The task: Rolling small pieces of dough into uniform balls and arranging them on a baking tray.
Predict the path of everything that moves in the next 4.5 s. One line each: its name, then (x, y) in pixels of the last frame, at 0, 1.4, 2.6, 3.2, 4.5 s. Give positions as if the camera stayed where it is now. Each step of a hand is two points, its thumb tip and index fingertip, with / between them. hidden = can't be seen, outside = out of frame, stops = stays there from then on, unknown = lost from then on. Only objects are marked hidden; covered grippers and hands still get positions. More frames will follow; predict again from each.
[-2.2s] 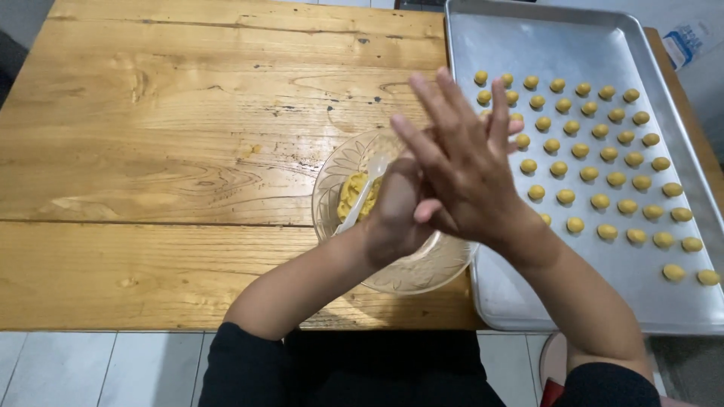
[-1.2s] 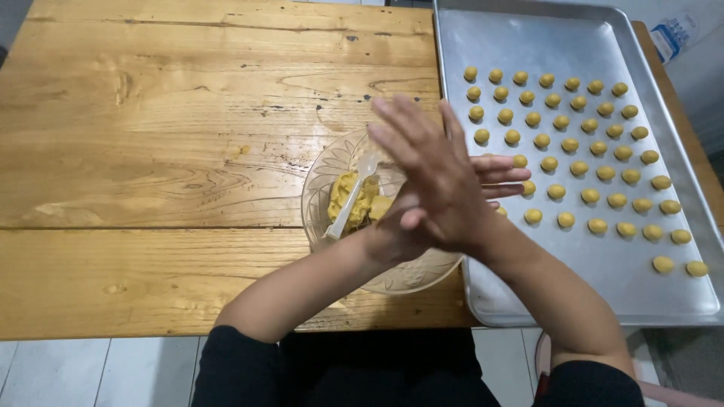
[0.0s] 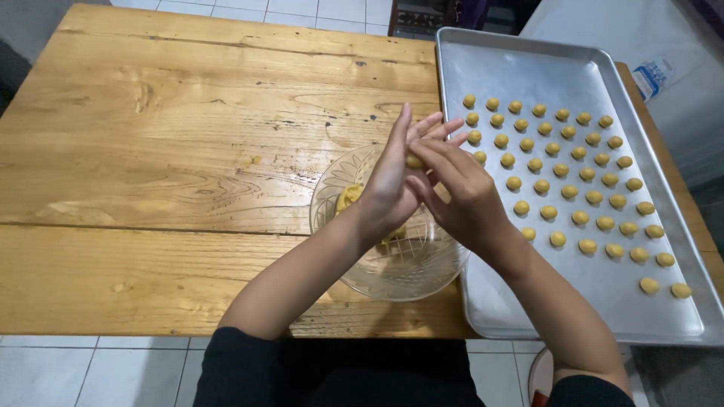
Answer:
small yellow dough ball: (415, 161) (470, 176) (473, 184) (484, 202) (631, 268)
left hand: (405, 106)/(444, 113) (467, 180)/(486, 155) (463, 184)/(487, 162) (477, 214)/(495, 175) (508, 248)/(517, 186)
right hand: (407, 176)/(408, 145) (448, 179)/(468, 148) (447, 193)/(467, 161) (468, 230)/(474, 174) (607, 279)/(626, 270)

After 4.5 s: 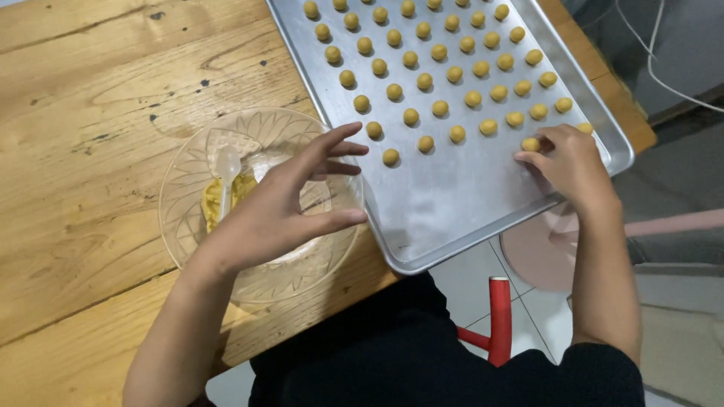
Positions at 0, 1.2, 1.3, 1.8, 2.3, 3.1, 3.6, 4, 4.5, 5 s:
translucent plastic spoon: (226, 192) (193, 183) (187, 180) (194, 181) (190, 175) (179, 169) (191, 164) (206, 163) (198, 158) (206, 162)
small yellow dough ball: (531, 145) (502, 164) stops
small yellow dough ball: hidden (265, 191) (266, 188) (270, 187) (255, 163) (247, 169) (283, 152) (282, 151) (281, 149) (286, 159)
left hand: (364, 219)/(360, 127) (217, 210)/(209, 187) (214, 208)/(208, 185) (228, 203)/(220, 167) (226, 199)/(216, 163) (218, 194)/(209, 158) (223, 191)/(215, 157) (233, 190)/(223, 160) (227, 187)/(218, 155) (229, 186)/(221, 156)
right hand: (519, 158)/(534, 139) (284, 194)/(278, 188) (279, 194)/(268, 183) (275, 187)/(267, 175) (256, 158)/(259, 156) (244, 176)/(240, 171) (291, 155)/(280, 150) (317, 164)/(301, 165) (284, 153)/(269, 147) (282, 151)/(269, 155)

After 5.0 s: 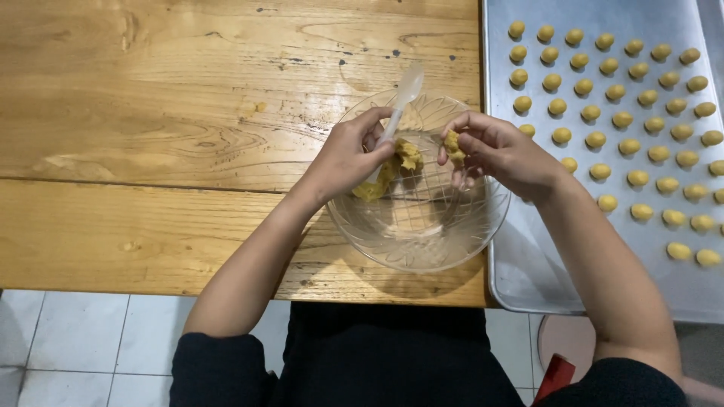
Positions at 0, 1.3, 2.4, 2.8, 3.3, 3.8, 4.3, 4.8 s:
translucent plastic spoon: (395, 116) (394, 122) (407, 129) (411, 132) (416, 144) (419, 152) (428, 155) (428, 154)
small yellow dough ball: (454, 146) (473, 120) (481, 120) (486, 116) (466, 126) (453, 130) (460, 133) (462, 132)
left hand: (391, 146)/(394, 117) (390, 148)/(394, 122) (396, 155)/(410, 130) (397, 156)/(411, 131) (404, 170)/(419, 143) (411, 171)/(429, 148) (414, 180)/(428, 156) (415, 179)/(427, 154)
right hand: (458, 137)/(439, 135) (462, 125)/(460, 109) (466, 126)/(471, 96) (474, 119)/(468, 103) (459, 129)/(464, 121) (454, 134)/(451, 115) (445, 142)/(443, 129) (456, 132)/(451, 122)

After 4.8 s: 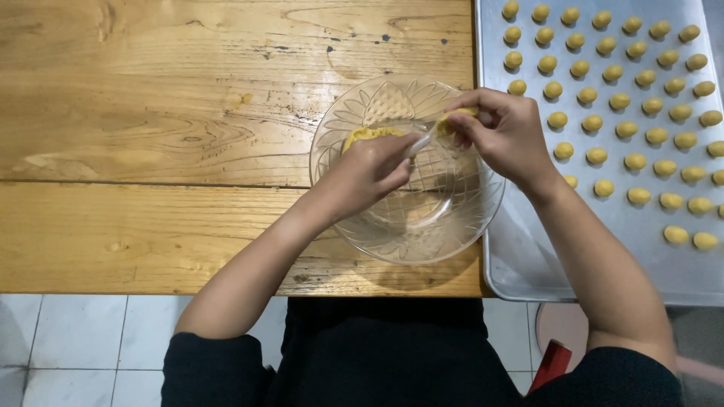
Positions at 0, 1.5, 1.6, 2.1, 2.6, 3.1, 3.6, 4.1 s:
translucent plastic spoon: (421, 142) (420, 143) (418, 138) (415, 185) stops
small yellow dough ball: (456, 119) (453, 106) (461, 95) (455, 150) hidden hidden hidden hidden
left hand: (408, 169)/(420, 143) (412, 169)/(422, 140) (407, 174)/(417, 149) (474, 129)/(473, 37) (454, 44)/(499, 11) (437, 77)/(527, 32) (374, 40)/(467, 29) (381, 166)/(411, 69)
right hand: (450, 119)/(445, 109) (445, 108)/(451, 91) (456, 100)/(456, 83) (456, 141)/(500, 53) (425, 159)/(451, 35) (408, 177)/(378, 23) (376, 271)/(315, 152) (411, 212)/(359, 78)

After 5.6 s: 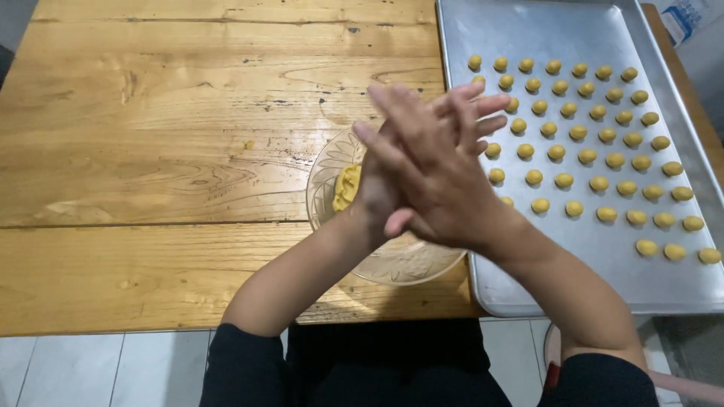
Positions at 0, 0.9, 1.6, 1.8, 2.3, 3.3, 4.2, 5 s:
small yellow dough ball: hidden hidden (425, 145) (456, 139) (451, 143) (443, 151) hidden (453, 165)
left hand: (424, 124)/(480, 88) (442, 134)/(466, 109) (429, 96)/(466, 76) (452, 135)/(480, 98) (456, 153)/(476, 122) (433, 153)/(473, 124) (442, 155)/(469, 120) (452, 180)/(480, 129)
right hand: (396, 216)/(366, 111) (401, 161)/(398, 98) (417, 146)/(420, 123) (440, 135)/(448, 121) (442, 140)/(460, 114) (425, 153)/(439, 133) (427, 153)/(437, 139) (448, 187)/(449, 144)

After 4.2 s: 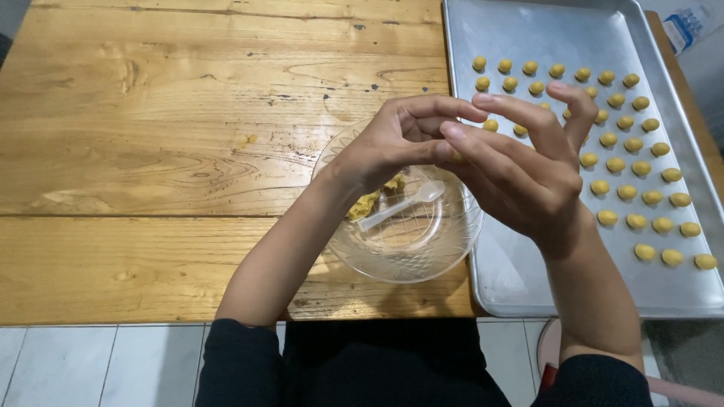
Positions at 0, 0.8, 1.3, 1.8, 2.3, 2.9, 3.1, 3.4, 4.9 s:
translucent plastic spoon: (402, 206) (402, 206) (402, 206) (402, 206) (408, 197) (397, 189) (374, 121) (385, 126) (396, 126)
small yellow dough ball: hidden (466, 164) (707, 238) (622, 253) (614, 243) stops
left hand: (454, 153)/(481, 119) (464, 178)/(492, 129) (518, 222)/(549, 138) (515, 224)/(534, 155) (410, 202)/(401, 201) (382, 212)/(373, 201) (362, 155)/(360, 151) (371, 154)/(371, 152) (382, 154)/(383, 153)
right hand: (438, 151)/(449, 137) (457, 186)/(460, 142) (685, 261)/(701, 226) (616, 264)/(622, 249) (580, 242)/(595, 188) (434, 171)/(428, 159) (395, 197)/(393, 163) (402, 174)/(400, 162) (415, 163)/(404, 162)

